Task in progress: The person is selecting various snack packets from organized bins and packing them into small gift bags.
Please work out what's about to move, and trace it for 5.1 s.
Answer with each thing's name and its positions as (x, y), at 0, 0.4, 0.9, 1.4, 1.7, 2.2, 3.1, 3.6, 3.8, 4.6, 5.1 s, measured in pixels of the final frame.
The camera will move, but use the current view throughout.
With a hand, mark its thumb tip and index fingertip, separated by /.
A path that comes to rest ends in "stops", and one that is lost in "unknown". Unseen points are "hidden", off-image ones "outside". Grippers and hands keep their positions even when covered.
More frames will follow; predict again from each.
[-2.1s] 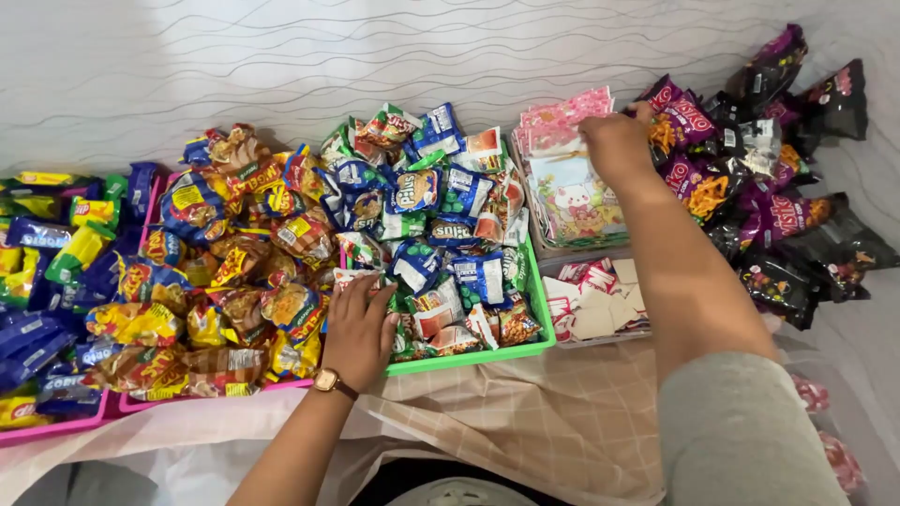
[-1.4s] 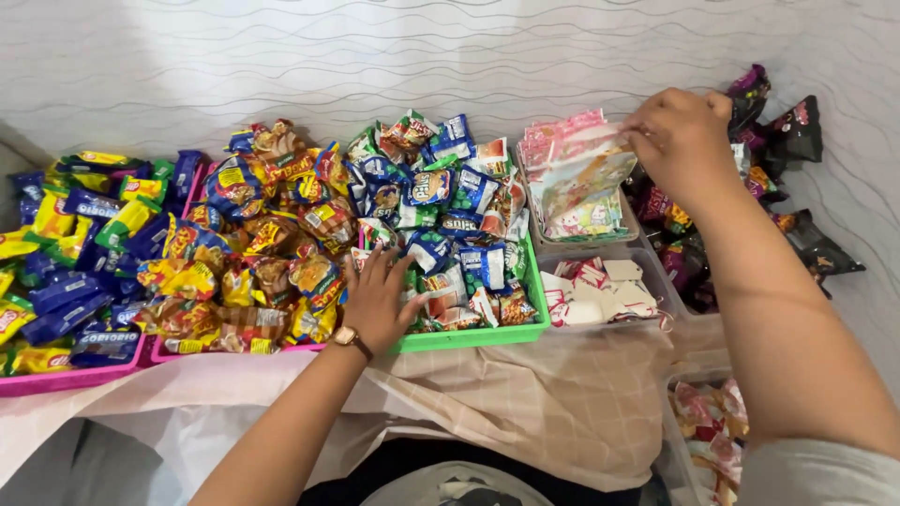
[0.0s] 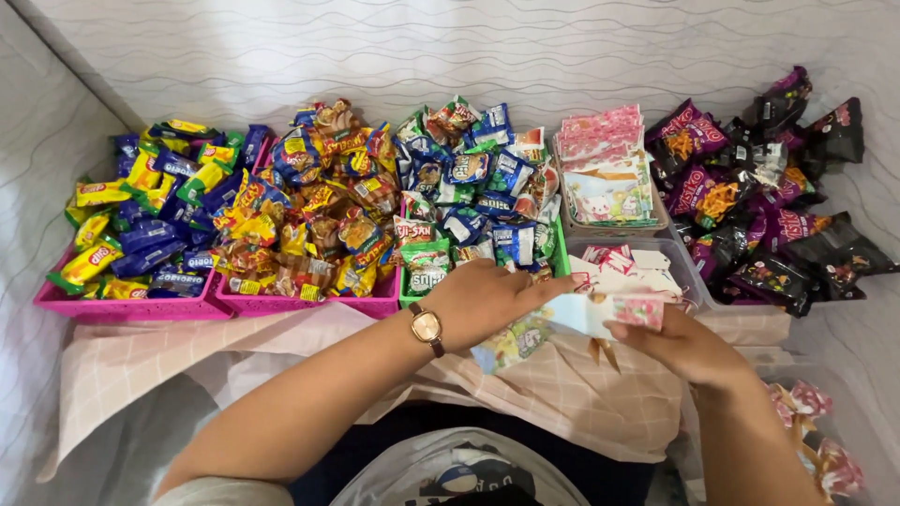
pink floral drawstring gift bag: (570, 323) (583, 349) (578, 313) (572, 315) (578, 317) (621, 353) (682, 244) (674, 249) (673, 255) (667, 262) (668, 272)
purple and black Twisko packet: (844, 249) (844, 249) (844, 249) (844, 249) (844, 249) (844, 249) (848, 277) (818, 224) (776, 246) (762, 284) (791, 223)
left hand: (517, 297)/(576, 268) (464, 308)/(497, 285) (497, 301)/(515, 273) (485, 239)/(492, 252) (498, 229)/(481, 187) (636, 326)/(605, 329) (641, 238)/(674, 214) (630, 240)/(665, 220) (626, 245)/(659, 226) (622, 256)/(651, 236) (640, 265)/(672, 237)
right hand: (617, 335)/(603, 320) (677, 349)/(662, 338) (677, 307)/(646, 303) (671, 312)/(639, 306) (667, 320)/(641, 317) (604, 373)/(609, 359) (777, 285)/(861, 251) (780, 234)/(801, 210) (760, 264)/(784, 241) (745, 268)/(769, 260) (820, 228)/(848, 201)

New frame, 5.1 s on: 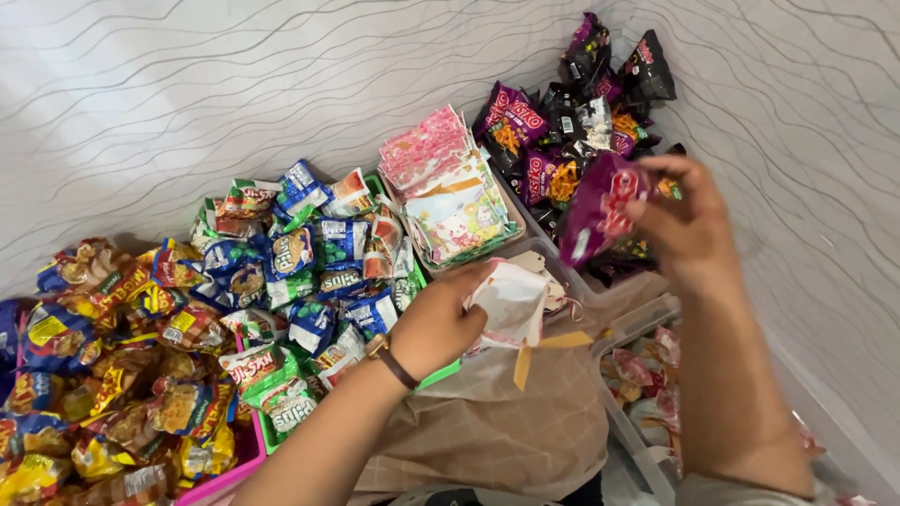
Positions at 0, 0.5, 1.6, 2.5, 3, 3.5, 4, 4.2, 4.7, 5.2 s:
pink floral drawstring gift bag: (506, 309) (493, 317) (429, 354) (287, 382) (265, 393) (255, 387) (263, 391) (278, 400) (252, 434) (267, 433)
purple and black Twisko packet: (605, 208) (518, 265) hidden (291, 393) (253, 406) (250, 396) (256, 401) (259, 406) hidden hidden
blue Pilus snack packet: (342, 240) (342, 240) (342, 240) (342, 240) (323, 242) (316, 228) (311, 223) (267, 341) (267, 449) hidden
left hand: (475, 313)/(498, 263) (465, 325)/(476, 270) (410, 401)/(446, 316) (243, 430)/(267, 347) (227, 431)/(238, 354) (225, 421)/(235, 354) (229, 432)/(239, 354) (226, 434)/(242, 354) (208, 478)/(232, 387) (209, 502)/(219, 428)
right hand: (632, 205)/(648, 163) (520, 280)/(558, 229) (450, 425)/(446, 379) (320, 456)/(279, 435) (325, 248)/(310, 220) (322, 251)/(306, 201) (322, 236)/(304, 207) (285, 348)/(254, 329) (298, 473)/(282, 452) (302, 443)/(283, 435)

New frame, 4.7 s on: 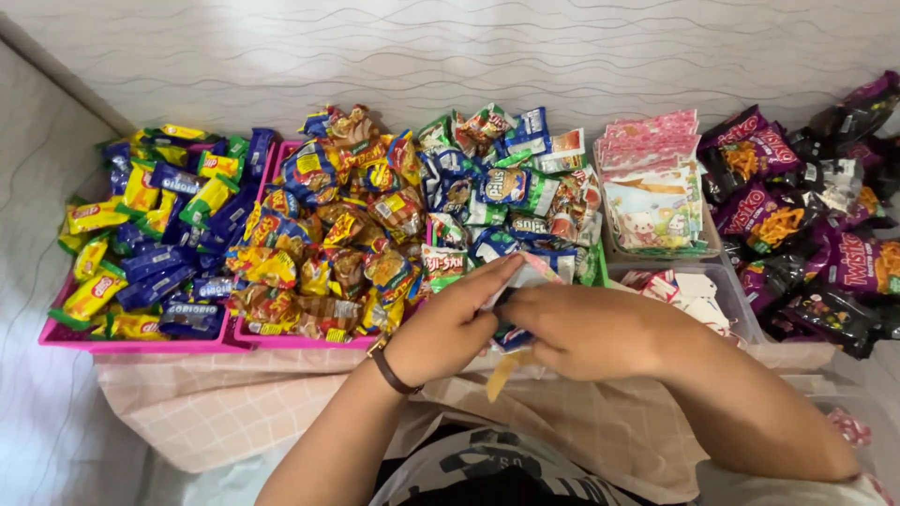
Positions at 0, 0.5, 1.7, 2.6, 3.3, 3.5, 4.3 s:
pink floral drawstring gift bag: (517, 302) (519, 308) (510, 304) (512, 284) (520, 303) (504, 323) (383, 286)
left hand: (483, 317)/(518, 259) (498, 334)/(525, 283) (512, 332)/(460, 253) (525, 319)/(485, 249) (515, 311)/(528, 286) (473, 311)/(461, 321) (323, 299)/(363, 256)
right hand: (545, 350)/(523, 329) (521, 332)/(495, 320) (522, 328)/(505, 303) (515, 334)/(527, 311) (521, 321)/(518, 324) (523, 360)/(522, 357) (417, 239)/(396, 224)

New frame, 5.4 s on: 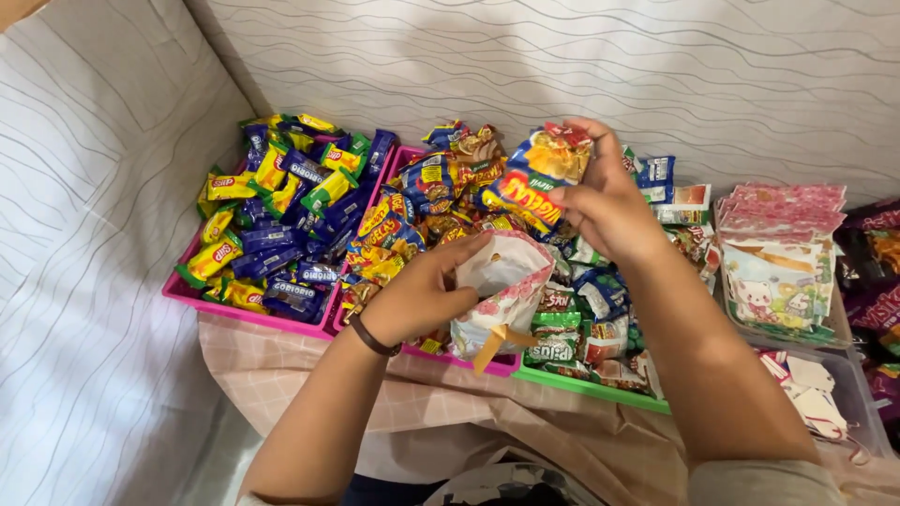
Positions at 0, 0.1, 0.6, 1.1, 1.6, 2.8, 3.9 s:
pink floral drawstring gift bag: (499, 292) (499, 296) (496, 320) (492, 327) (487, 336) (489, 333) (299, 305)
yellow, blue and red snack packet: (541, 176) (524, 187) (494, 275) (487, 304) hidden (471, 336) (295, 304)
left hand: (473, 299)/(494, 240) (474, 300)/(488, 248) (466, 299)/(489, 245) (471, 320)/(498, 249) (462, 341)/(509, 300) (429, 356)/(474, 300) (276, 269)/(254, 223)
right hand: (550, 200)/(567, 123) (525, 224)/(550, 126) (531, 282)/(500, 272) (513, 299)/(497, 293) (500, 361)/(501, 358) (532, 347)/(504, 322) (345, 310)/(300, 261)

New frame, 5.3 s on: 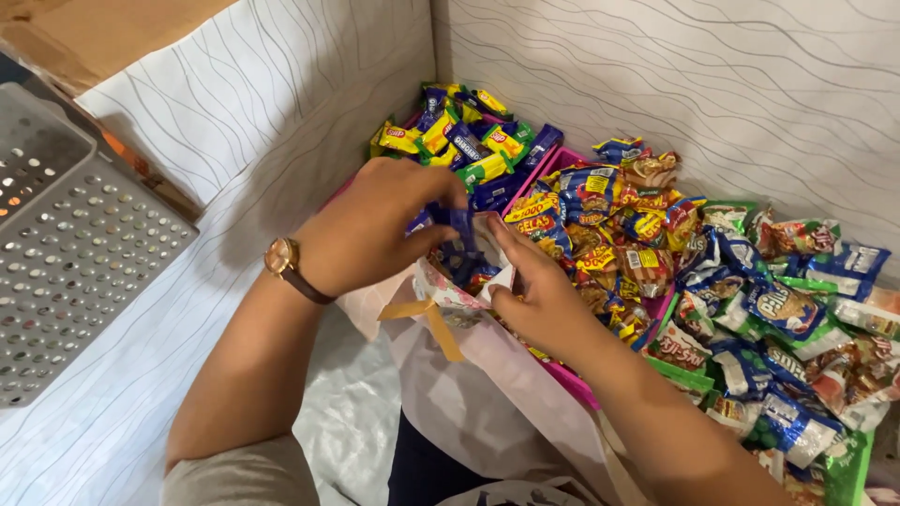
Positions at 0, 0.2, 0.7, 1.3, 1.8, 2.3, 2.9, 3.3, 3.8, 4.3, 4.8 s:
pink floral drawstring gift bag: (464, 278) (478, 285) (502, 278) (530, 298) (611, 331) (708, 335) (742, 373) (718, 396) (668, 385) (734, 395) (771, 423)
dark blue Goriorio cookie packet: (456, 228) (480, 271) (497, 282) hidden hidden hidden hidden hidden hidden hidden hidden
left hand: (447, 236)/(456, 207) (461, 276)/(479, 263) (503, 315)/(482, 271) (509, 321)/(517, 312) (602, 337)/(605, 330) (706, 347)/(701, 330) (736, 407)/(721, 375) (699, 380)/(685, 360) (676, 392)/(680, 303) (711, 358)/(718, 358) (765, 380)/(765, 382)
right hand: (493, 293)/(486, 218) (498, 298)/(493, 223) (526, 298)/(519, 224) (571, 309)/(538, 244) (634, 347)/(632, 339) (728, 341)/(724, 333) (756, 379)/(750, 373) (768, 418)/(785, 417) (710, 365)/(702, 364) (760, 440)/(820, 421) (793, 456)/(837, 432)

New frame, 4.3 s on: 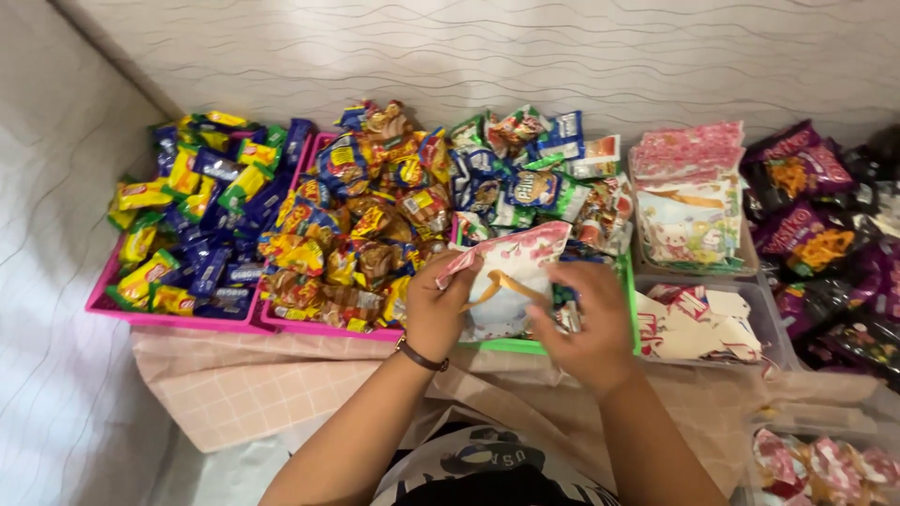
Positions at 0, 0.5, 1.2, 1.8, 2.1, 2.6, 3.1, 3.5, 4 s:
pink floral drawstring gift bag: (503, 284) (540, 288) (538, 291) (522, 278) (520, 269) (526, 269) (536, 273) (543, 282) (532, 280)
left hand: (476, 265)/(480, 262) (526, 258)/(526, 259) (530, 269)/(525, 262) (528, 311)/(554, 319) (525, 303)/(547, 313) (532, 302)/(551, 309) (546, 341)/(557, 338) (544, 317)/(570, 320) (531, 282)/(537, 283)
right hand: (528, 309)/(550, 271) (563, 304)/(570, 271) (551, 294)/(547, 285) (554, 301)/(557, 298) (546, 316)/(545, 315) (570, 320)/(550, 310) (540, 316)/(541, 324) (548, 356)/(538, 352) (537, 414)/(543, 423)

